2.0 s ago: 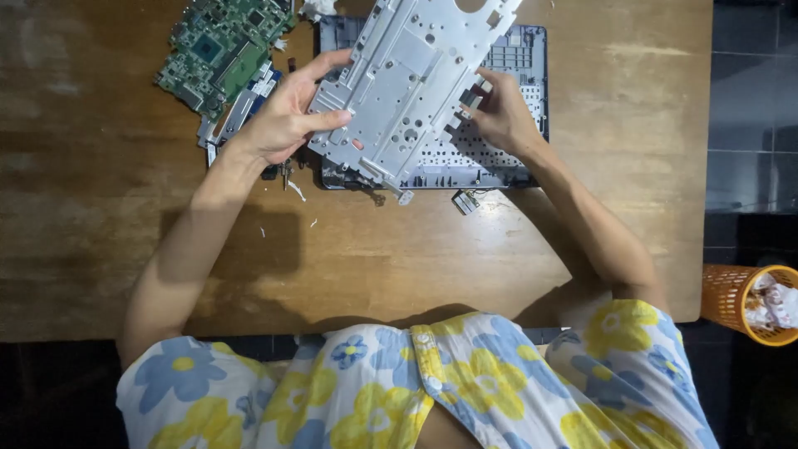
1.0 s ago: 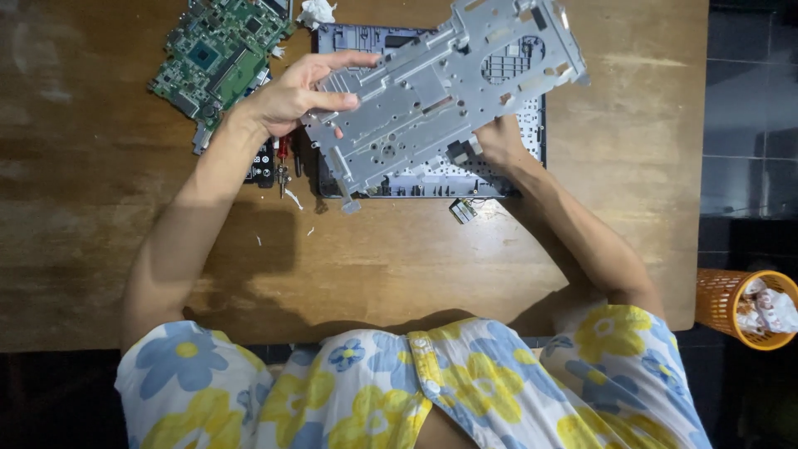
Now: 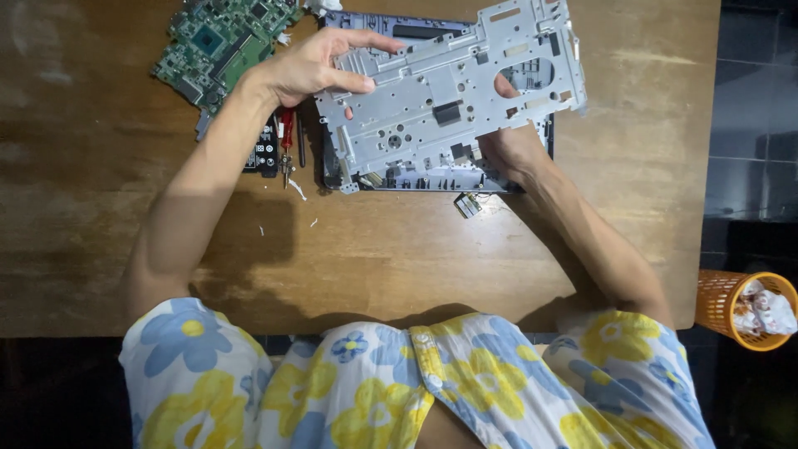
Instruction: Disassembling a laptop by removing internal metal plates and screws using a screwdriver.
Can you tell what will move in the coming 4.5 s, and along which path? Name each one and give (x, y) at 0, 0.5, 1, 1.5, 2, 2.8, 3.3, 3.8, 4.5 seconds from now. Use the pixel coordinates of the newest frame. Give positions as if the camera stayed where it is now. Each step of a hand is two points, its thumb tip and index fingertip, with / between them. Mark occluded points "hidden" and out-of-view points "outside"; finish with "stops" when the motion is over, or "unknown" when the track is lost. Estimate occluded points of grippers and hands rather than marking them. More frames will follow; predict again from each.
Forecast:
silver metal plate: (446, 92) (433, 110) (427, 107) (434, 105) (433, 104) (442, 111) stops
left hand: (373, 92)/(403, 50) (371, 92)/(403, 57) (370, 87)/(405, 52) (375, 84)/(409, 46) (385, 84)/(417, 52) (390, 78)/(409, 54) (393, 57)/(392, 38) unknown
right hand: (475, 84)/(463, 81) (466, 166)/(457, 149) (445, 124)/(429, 106) (475, 91)/(465, 102) (540, 83)/(545, 72) (555, 100)/(557, 91) (554, 96)/(556, 91) (556, 100)/(565, 92) (552, 100)/(563, 96)

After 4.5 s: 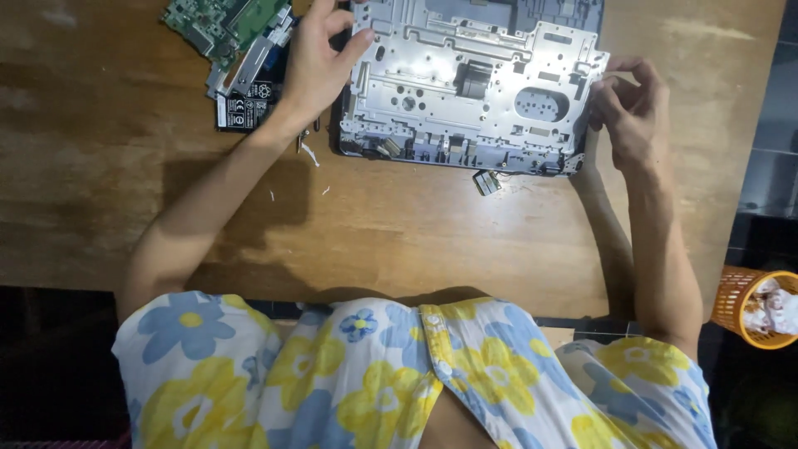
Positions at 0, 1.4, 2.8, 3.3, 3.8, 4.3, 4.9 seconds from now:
left hand: (372, 33)/outside (372, 48)/(364, 4) (372, 50)/(362, 4) (371, 66)/(367, 20) (365, 74)/(362, 35) (370, 79)/(360, 37) (354, 87)/(347, 53)
right hand: (594, 80)/(606, 75) (596, 80)/(609, 73) (597, 88)/(614, 61) (584, 90)/(592, 62) (578, 96)/(603, 50) (577, 99)/(599, 51) (579, 99)/(597, 58)

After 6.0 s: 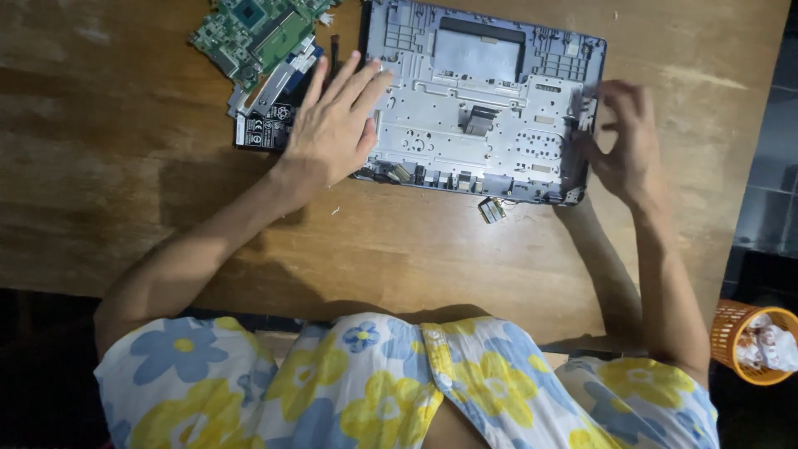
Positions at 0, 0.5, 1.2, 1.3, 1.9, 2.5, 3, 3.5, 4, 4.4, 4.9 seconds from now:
red-handled screwdriver: hidden hidden hidden hidden hidden hidden hidden hidden (310, 152) (320, 102) (419, 95)
left hand: (373, 121)/(387, 80) (371, 119)/(388, 83) (370, 122)/(386, 81) (371, 122)/(387, 82) (368, 105)/(369, 64) (371, 109)/(370, 55) (356, 86)/(362, 41) (357, 87)/(366, 40) (319, 70)/(310, 56) (326, 99)/(305, 103) (422, 76)/(424, 70)
right hand: (579, 134)/(599, 88) (572, 140)/(597, 90) (573, 158)/(590, 95) (574, 159)/(597, 93) (566, 157)/(578, 102) (401, 93)/(394, 64) (376, 69)/(380, 67) (384, 77)/(380, 70) (419, 113)/(408, 85) (475, 117)/(475, 87) (473, 107)/(469, 64)

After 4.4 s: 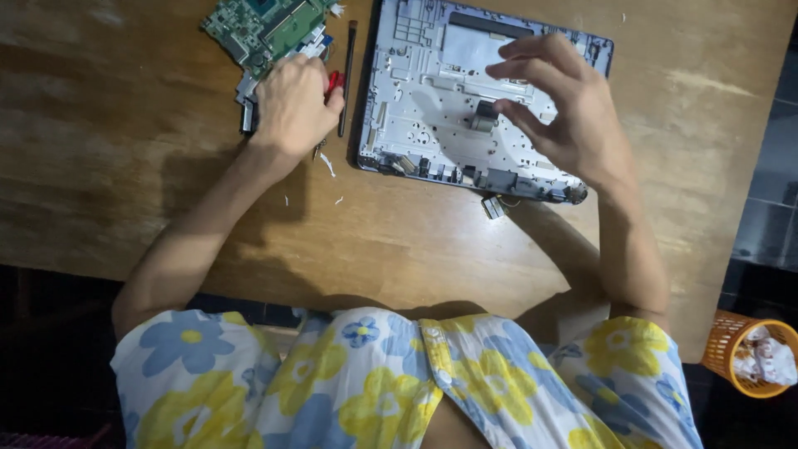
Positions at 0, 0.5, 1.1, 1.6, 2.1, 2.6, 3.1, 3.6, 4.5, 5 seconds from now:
red-handled screwdriver: (332, 90) (437, 76) (517, 67) (518, 68) (514, 69) (511, 78) (527, 70) (546, 67) (542, 75) (541, 74)
left hand: (338, 88)/(317, 91) (439, 60)/(442, 54) (453, 95)/(461, 88) (465, 105)/(468, 97) (465, 106)/(466, 105) (467, 120)/(466, 112) (451, 104)/(452, 97) (451, 102)/(450, 98) stops
right hand: (490, 104)/(490, 74) (489, 91)/(487, 49) (502, 75)/(500, 49) (505, 71)/(503, 48) (503, 73)/(500, 49) (501, 82)/(498, 63) (517, 72)/(520, 53) (536, 68)/(554, 48) (533, 77)/(553, 57) (536, 76)/(553, 57)

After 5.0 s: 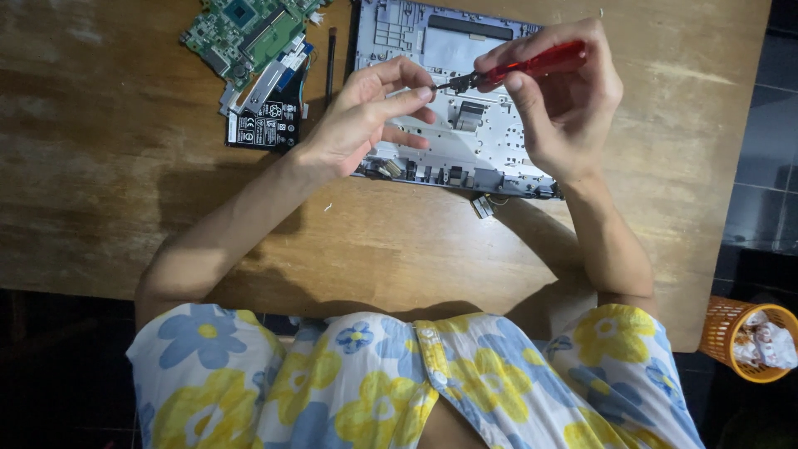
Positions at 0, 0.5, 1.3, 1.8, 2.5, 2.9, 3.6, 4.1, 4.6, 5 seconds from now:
red-handled screwdriver: (511, 70) (523, 56) (506, 62) (491, 57) (380, 48) (378, 49) (375, 55) (364, 59) hidden hidden
tiny screw: (434, 89) (437, 93) (431, 121) (419, 109) hidden hidden hidden hidden hidden hidden
left hand: (432, 97)/(429, 93) (423, 95)/(432, 90) (430, 99)/(430, 103) (405, 70)/(419, 70) (365, 74)/(372, 34) (360, 78)/(378, 34) (369, 75)/(379, 33) (354, 74)/(367, 25) (371, 73)/(367, 19) (352, 66)/(363, 43)
right hand: (508, 72)/(525, 52) (522, 53)/(535, 35) (503, 62)/(512, 42) (485, 56)/(493, 42) (372, 51)/(379, 40) (367, 51)/(379, 39) (364, 61)/(370, 48) (356, 70)/(358, 41) (358, 69)/(369, 50) (354, 52)/(358, 61)

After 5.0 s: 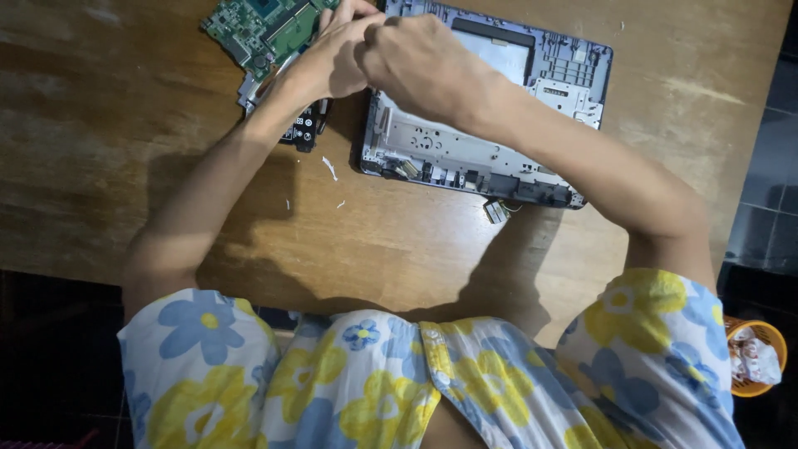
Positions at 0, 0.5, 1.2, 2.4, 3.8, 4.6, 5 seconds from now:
left hand: (373, 64)/(385, 41) (376, 69)/(386, 39) (385, 71)/(387, 46) (383, 65)/(384, 32) (388, 72)/(392, 35) (389, 70)/(384, 39) (379, 70)/(379, 57)
right hand: (381, 51)/(383, 60) (379, 55)/(390, 71) (393, 58)/(387, 70) (394, 59)/(370, 64) (391, 55)/(387, 68) (376, 52)/(364, 54) (376, 58)/(367, 40)

